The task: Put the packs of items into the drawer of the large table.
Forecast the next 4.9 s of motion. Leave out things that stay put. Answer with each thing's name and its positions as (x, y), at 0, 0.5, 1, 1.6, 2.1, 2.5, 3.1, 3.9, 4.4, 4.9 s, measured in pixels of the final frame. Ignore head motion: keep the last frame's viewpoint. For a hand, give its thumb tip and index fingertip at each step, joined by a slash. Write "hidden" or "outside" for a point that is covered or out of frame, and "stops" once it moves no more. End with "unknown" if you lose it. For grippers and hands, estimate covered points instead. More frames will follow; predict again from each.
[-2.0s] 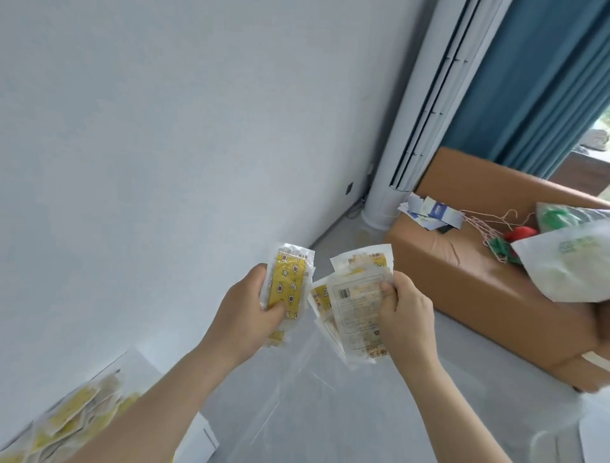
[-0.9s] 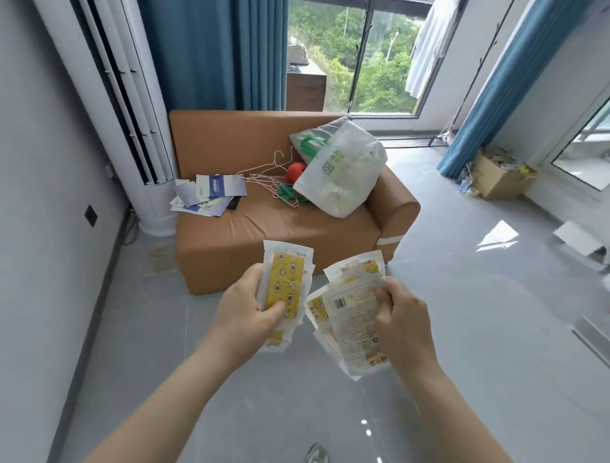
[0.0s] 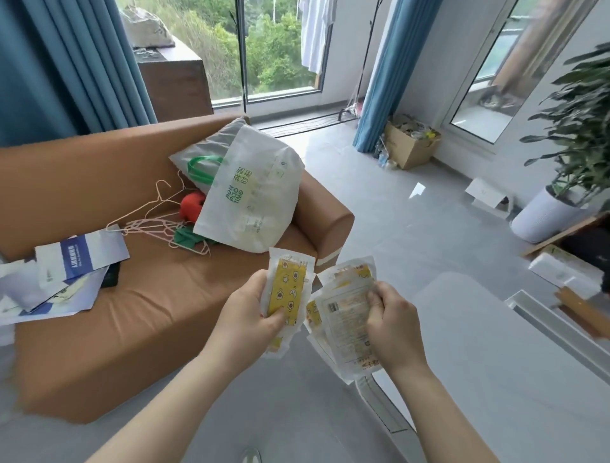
bunch of yellow and white packs: (288, 294) (326, 221) (387, 166) (430, 144) (497, 141) (535, 148) (587, 152) outside outside outside
fanned bunch of white and yellow packs: (345, 320) (365, 259) (409, 205) (444, 179) (498, 178) (533, 181) (578, 181) outside outside outside
left hand: (282, 310)/(288, 290) (317, 233)/(319, 223) (377, 178)/(373, 167) (422, 147)/(429, 140) (484, 144)/(499, 137) (523, 149)/(538, 143) (577, 150)/(594, 147) outside outside outside
right hand: (375, 294)/(365, 302) (392, 243)/(385, 249) (433, 194)/(428, 199) (469, 171)/(464, 167) (524, 172)/(517, 168) (560, 173)/(552, 174) (609, 175)/(599, 174) outside outside outside

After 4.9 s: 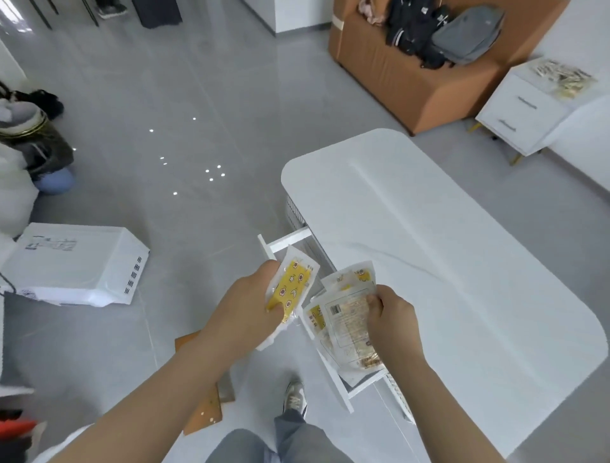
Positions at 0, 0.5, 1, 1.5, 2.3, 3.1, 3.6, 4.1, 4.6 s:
bunch of yellow and white packs: (290, 289) (320, 228) (305, 202) (295, 234) (301, 254) (304, 254) (306, 225) hidden hidden
fanned bunch of white and yellow packs: (346, 320) (367, 272) (337, 250) (317, 272) (312, 280) (313, 274) (313, 258) (313, 258) hidden
left hand: (278, 300)/(284, 277) (307, 233)/(310, 221) (295, 202)/(305, 195) (292, 234)/(294, 228) (299, 256)/(301, 250) (300, 261)/(303, 252) (304, 240)/(311, 235) (370, 222)/(387, 217) (600, 437)/outside
right hand: (376, 297)/(370, 309) (402, 262)/(393, 269) (369, 252)/(360, 254) (340, 276)/(332, 275) (327, 280)/(323, 282) (322, 280)/(332, 276) (331, 267)/(340, 261) (393, 257)/(410, 253) outside

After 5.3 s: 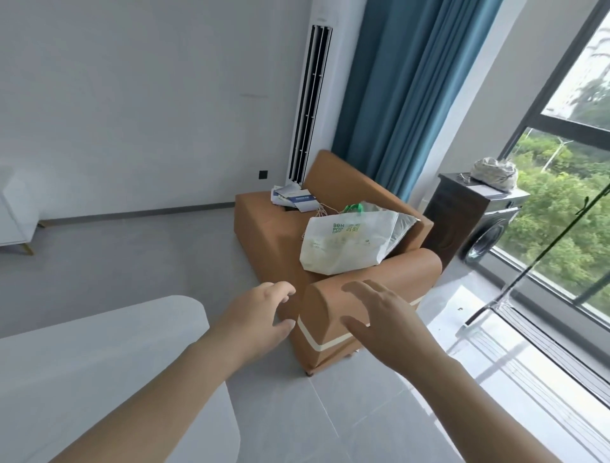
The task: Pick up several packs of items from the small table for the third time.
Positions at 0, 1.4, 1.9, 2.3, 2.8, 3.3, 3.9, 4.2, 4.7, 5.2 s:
left hand: (295, 313)/(298, 284) (246, 160)/(240, 150) (201, 137)/(194, 130) (164, 128)/(156, 122) (81, 118)/(71, 113) (21, 110)/(10, 106) outside outside outside outside
right hand: (341, 313)/(338, 282) (261, 156)/(254, 145) (214, 133)/(208, 125) (175, 122)/(167, 115) (99, 116)/(89, 110) (45, 110)/(37, 106) outside outside outside outside

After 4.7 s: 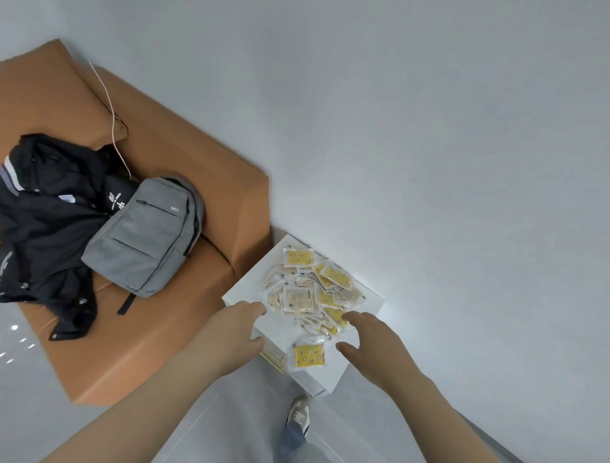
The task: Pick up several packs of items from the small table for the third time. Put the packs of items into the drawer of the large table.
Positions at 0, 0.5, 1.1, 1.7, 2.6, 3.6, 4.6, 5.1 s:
bunch of white printed packs: hidden hidden hidden (279, 286) (249, 283) (248, 281) (302, 214) (380, 222)
bunch of yellow patterned packs: (299, 299) (299, 299) (299, 299) (299, 299) (299, 299) (295, 279) (360, 230) (460, 292)
left hand: (266, 330)/(267, 303) (282, 293)/(282, 282) (292, 313)/(297, 285) (293, 301)/(299, 285) (243, 289)/(241, 293) (242, 287)/(242, 279) (293, 216)/(304, 198) (370, 219)/(394, 190)
right hand: (337, 337)/(340, 309) (341, 303)/(343, 289) (324, 307)/(329, 298) (323, 313)/(329, 302) (266, 307)/(280, 282) (293, 283)/(295, 285) (357, 233)/(358, 246) (446, 289)/(429, 299)

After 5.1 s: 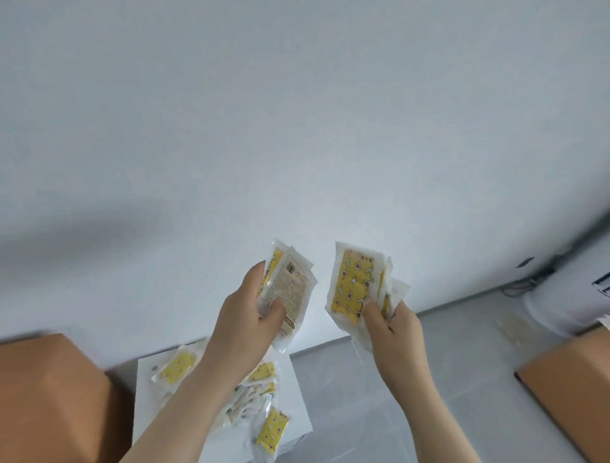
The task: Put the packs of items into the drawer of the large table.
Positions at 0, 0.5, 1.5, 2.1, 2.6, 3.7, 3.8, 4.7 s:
bunch of white printed packs: (287, 293) (586, 356) outside outside outside hidden hidden hidden
bunch of yellow patterned packs: (359, 288) outside outside outside outside hidden hidden hidden
left hand: (278, 298)/(273, 261) (572, 357)/(576, 318) outside outside outside unknown
right hand: (367, 300)/(359, 313) outside outside outside outside unknown

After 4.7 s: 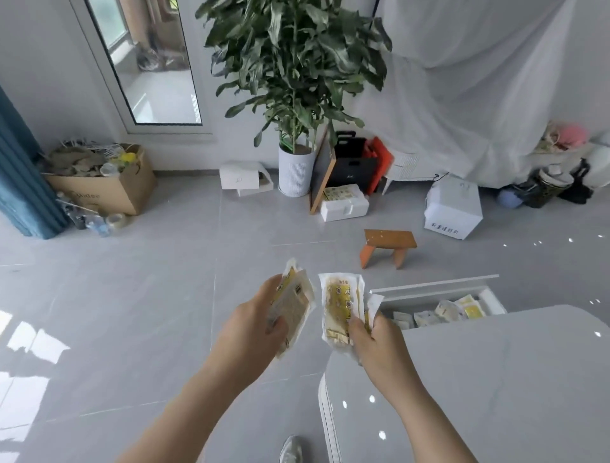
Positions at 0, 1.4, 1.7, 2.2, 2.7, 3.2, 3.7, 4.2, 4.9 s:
bunch of white printed packs: (293, 305) (381, 165) (401, 166) (432, 166) (469, 203) (473, 244) (457, 281) (450, 303) (438, 303)
bunch of yellow patterned packs: (344, 308) (395, 195) (413, 189) (430, 192) (463, 229) (457, 265) (441, 291) (424, 302) (417, 306)
left hand: (279, 314)/(286, 273) (373, 165)/(388, 155) (398, 164)/(411, 158) (427, 163)/(442, 164) (472, 198)/(486, 203) (476, 240)/(484, 248) (462, 277)/(468, 287) (456, 299)/(459, 308) (447, 304)/(450, 312)
right hand: (354, 318)/(358, 338) (398, 195)/(392, 204) (415, 196)/(414, 195) (429, 196)/(424, 194) (460, 234)/(459, 230) (457, 269)/(454, 269) (438, 297)/(440, 295) (421, 306)/(423, 310) (414, 309)/(421, 320)

